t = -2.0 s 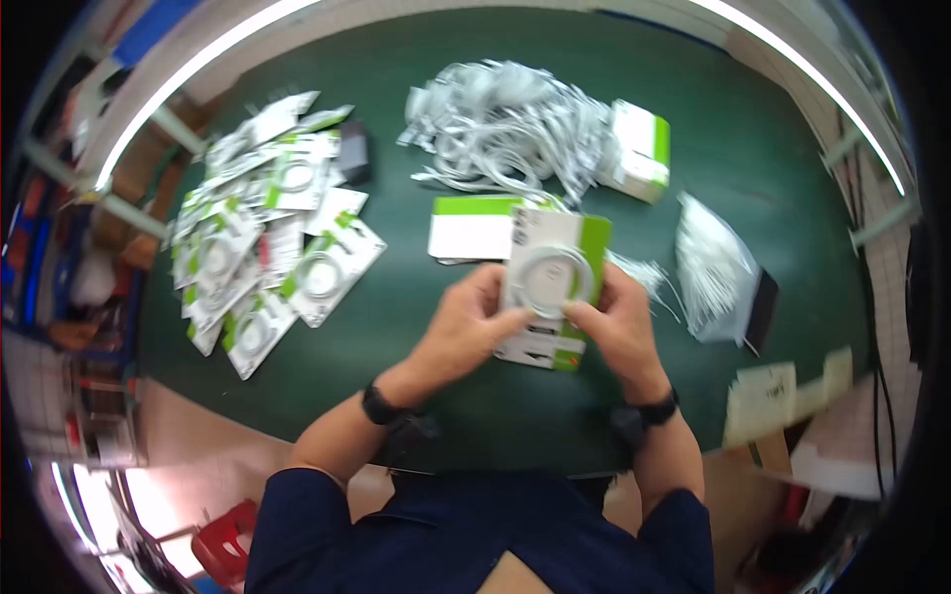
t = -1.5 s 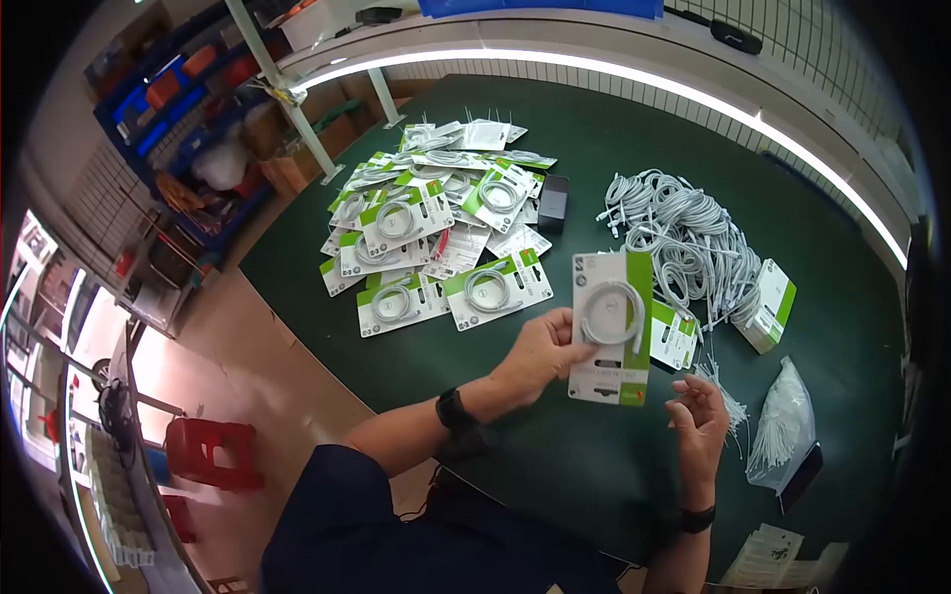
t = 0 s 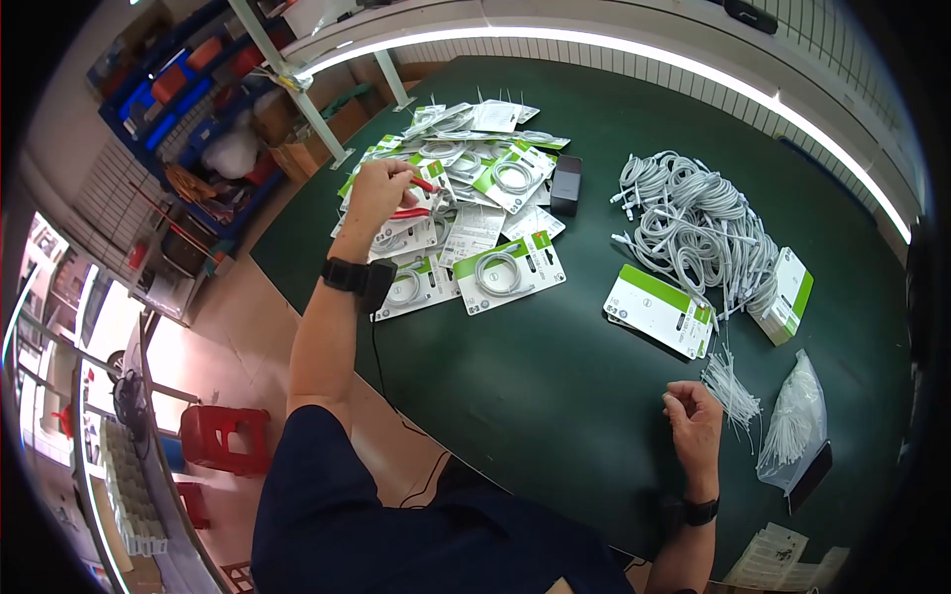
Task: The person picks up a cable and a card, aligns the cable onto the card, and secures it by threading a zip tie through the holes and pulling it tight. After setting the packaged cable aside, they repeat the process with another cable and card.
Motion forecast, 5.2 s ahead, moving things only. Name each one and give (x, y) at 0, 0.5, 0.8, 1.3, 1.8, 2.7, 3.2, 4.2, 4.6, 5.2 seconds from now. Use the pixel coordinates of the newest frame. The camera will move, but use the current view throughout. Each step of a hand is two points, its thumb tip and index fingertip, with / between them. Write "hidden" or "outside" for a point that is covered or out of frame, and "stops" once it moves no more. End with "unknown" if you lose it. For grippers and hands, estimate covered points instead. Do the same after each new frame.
red-handled cutters: (421, 199) outside outside hidden hidden hidden hidden hidden hidden hidden
left hand: (410, 175)/(415, 172) outside outside outside outside (654, 298)/(659, 284) (683, 280)/(689, 274) (691, 392)/(717, 388) (682, 396)/(709, 397) (692, 387)/(718, 354)
right hand: (669, 396)/(670, 389) (661, 401)/(662, 395) (658, 405)/(661, 396) (658, 408)/(661, 399) (658, 407)/(662, 397) (667, 401)/(671, 393) (669, 401)/(673, 393) (734, 391)/(698, 402) (729, 392)/(700, 391) (735, 390)/(727, 370)

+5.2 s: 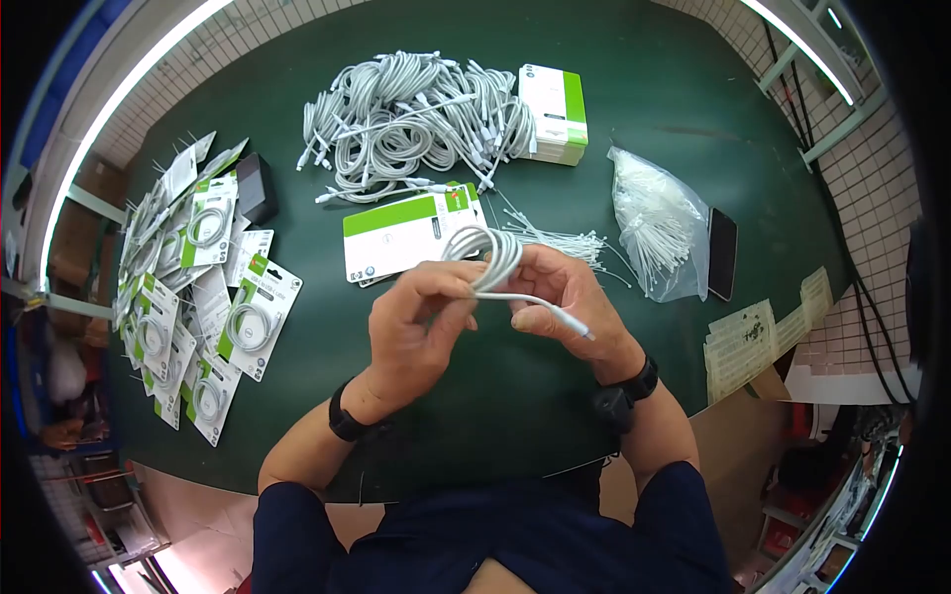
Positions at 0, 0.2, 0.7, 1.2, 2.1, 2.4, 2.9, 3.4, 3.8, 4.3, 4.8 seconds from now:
coiled white cable: (483, 263) (463, 244) (464, 285) (454, 347) (448, 337) (448, 337) (457, 299) (478, 272) (488, 285) (468, 293) (473, 310)
left hand: (468, 312)/(462, 261) (450, 275)/(425, 210) (459, 280)/(450, 250) (440, 339)/(440, 295) (435, 326)/(452, 305) (435, 316)/(453, 297) (427, 300)/(372, 229) (526, 340)/(526, 262) (506, 328)/(530, 291) (487, 340)/(498, 325) (475, 361)/(499, 350)
right hand: (521, 281)/(497, 263) (473, 347)/(456, 342) (502, 272)/(480, 288) (457, 339)/(462, 348) (456, 352)/(471, 359) (456, 352)/(475, 355) (474, 301)/(476, 324) (494, 281)/(491, 283) (505, 284)/(514, 253) (506, 310)/(503, 271) (506, 341)/(487, 323)

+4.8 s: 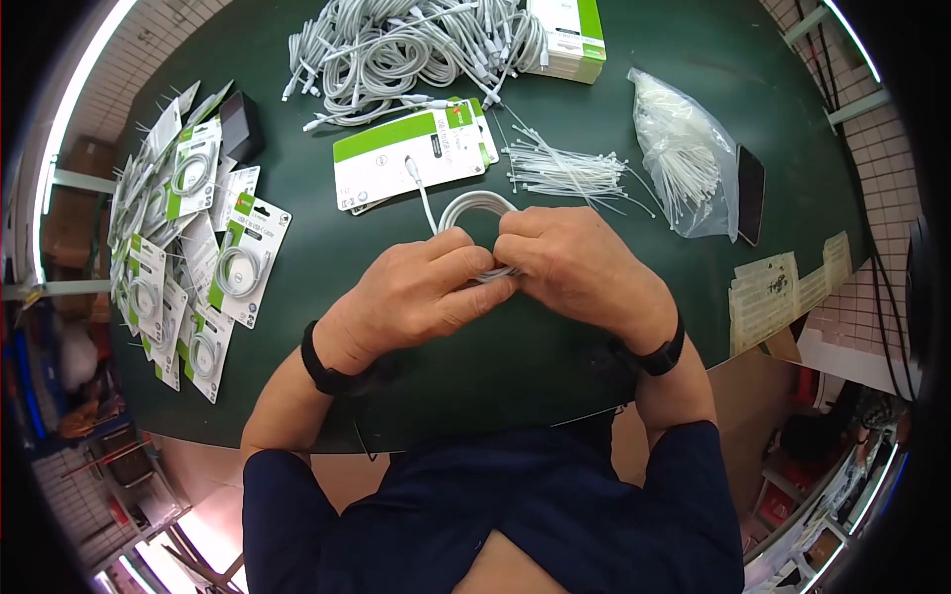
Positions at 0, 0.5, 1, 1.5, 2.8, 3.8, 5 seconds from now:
coiled white cable: (478, 233) (474, 252) (481, 224) (534, 154) (490, 168) (454, 219) (449, 214)
green and white backing card: (407, 154) (407, 154) (407, 154) (422, 149) (432, 216) (431, 268) (450, 227)
left hand: (481, 294)/(509, 280) (458, 303)/(485, 295) (460, 282)/(474, 264) (411, 191)/(401, 138) (412, 240)/(418, 217) (419, 284)/(444, 277) (446, 223)/(437, 208)
right hand: (517, 270)/(495, 249) (512, 306)/(504, 280) (509, 274)/(506, 260) (539, 205)/(552, 192) (480, 221)/(490, 209) (459, 266)/(462, 259) (459, 272)/(453, 245)

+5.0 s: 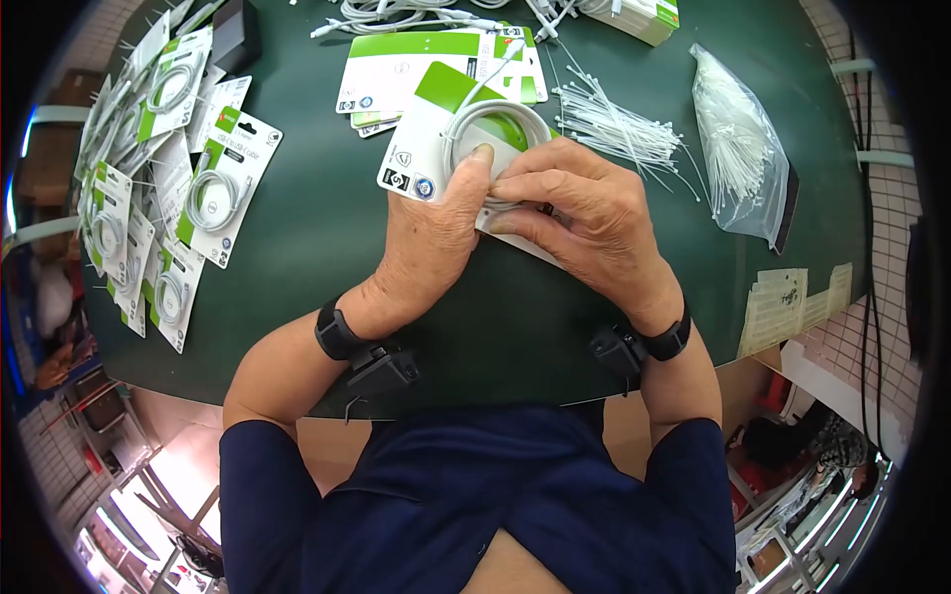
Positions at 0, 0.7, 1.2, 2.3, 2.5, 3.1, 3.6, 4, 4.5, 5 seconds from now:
coiled white cable: (496, 151) (502, 155) (453, 110) (457, 122) (457, 125) (525, 279) (526, 260) (531, 262) (545, 272) (588, 341)
green and white backing card: (483, 166) (493, 160) (470, 115) (483, 124) (488, 129) (553, 254) (531, 235) (515, 243) (483, 274) (555, 314)
white zip tie: hidden hidden hidden (638, 79) (660, 99) (637, 71) (642, 97) (632, 73) (627, 82) (633, 142)
left hand: (489, 162)/(475, 142) (495, 163)/(492, 147) (444, 111)/(435, 97) (446, 123)/(434, 101) (450, 126)/(436, 103) (495, 265)/(525, 222) (501, 258)/(533, 210) (505, 266)/(538, 213) (508, 283)/(524, 236) (517, 294)/(558, 265)
right hand: (500, 225)/(501, 191) (513, 225)/(508, 197) (605, 140)/(615, 119) (668, 124)/(668, 120) (665, 121)/(663, 119) (630, 129)/(629, 136) (624, 125)/(623, 119) (633, 112)/(627, 124) (625, 120)/(624, 119) (614, 159)/(622, 146)

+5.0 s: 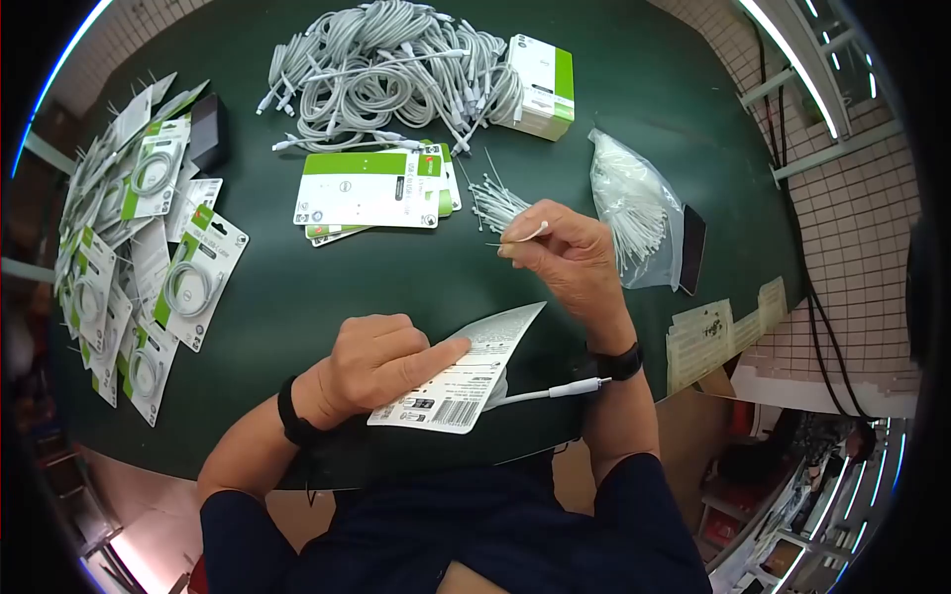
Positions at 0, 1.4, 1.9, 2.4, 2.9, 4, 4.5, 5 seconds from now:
coiled white cable: (499, 394) (548, 474) (548, 474) (556, 467) (465, 334) (437, 206) (454, 218) (460, 222)
green and white backing card: (461, 371) (480, 430) (481, 430) (485, 429) (445, 308) (440, 207) (454, 215) (456, 218)
white zip tie: (522, 238) (519, 351) (513, 356) (500, 363) (466, 251) (429, 297) (460, 308) (443, 302)
left hand: (441, 366)/(465, 339) (450, 420)/(489, 405) (452, 420)/(491, 404) (465, 409)/(492, 394) (457, 355)/(466, 317) (428, 215)/(422, 208) (444, 235)/(435, 221) (442, 228)/(443, 217)
right hand: (508, 253)/(512, 242) (474, 370)/(483, 360) (478, 370)/(479, 362) (485, 388)/(483, 375) (557, 239)/(566, 216) (429, 319)/(430, 322) (460, 274)/(458, 276) (464, 276)/(456, 265)

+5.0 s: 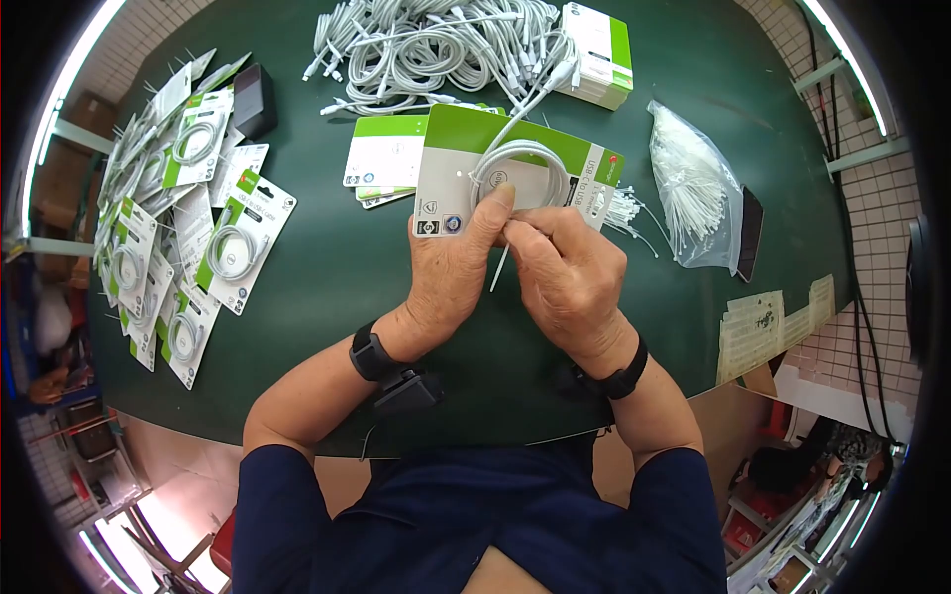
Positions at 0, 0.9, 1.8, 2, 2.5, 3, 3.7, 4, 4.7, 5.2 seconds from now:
coiled white cable: (520, 183) (535, 185) (522, 173) (523, 173) (535, 186) (534, 197) stops
white zip tie: (499, 266) (516, 267) (506, 289) (510, 297) (523, 235) (537, 221) (527, 257) (529, 265) (526, 261) (523, 259)
left hand: (501, 188)/(501, 177) (511, 187)/(507, 176) (500, 180)/(494, 159) (501, 181)/(493, 157) (511, 194)/(503, 178) (518, 201)/(518, 192) (521, 204)/(517, 195) (520, 204)/(514, 192) (517, 202)/(512, 191) (520, 208)/(516, 199)
right hand: (522, 240)/(515, 227) (520, 245)/(524, 235) (497, 275)/(508, 269) (494, 282)/(510, 281) (521, 246)/(548, 236) (551, 207)/(549, 190) (546, 241)/(533, 240) (544, 250)/(546, 255) (542, 248)/(544, 248) (543, 236)/(541, 233)

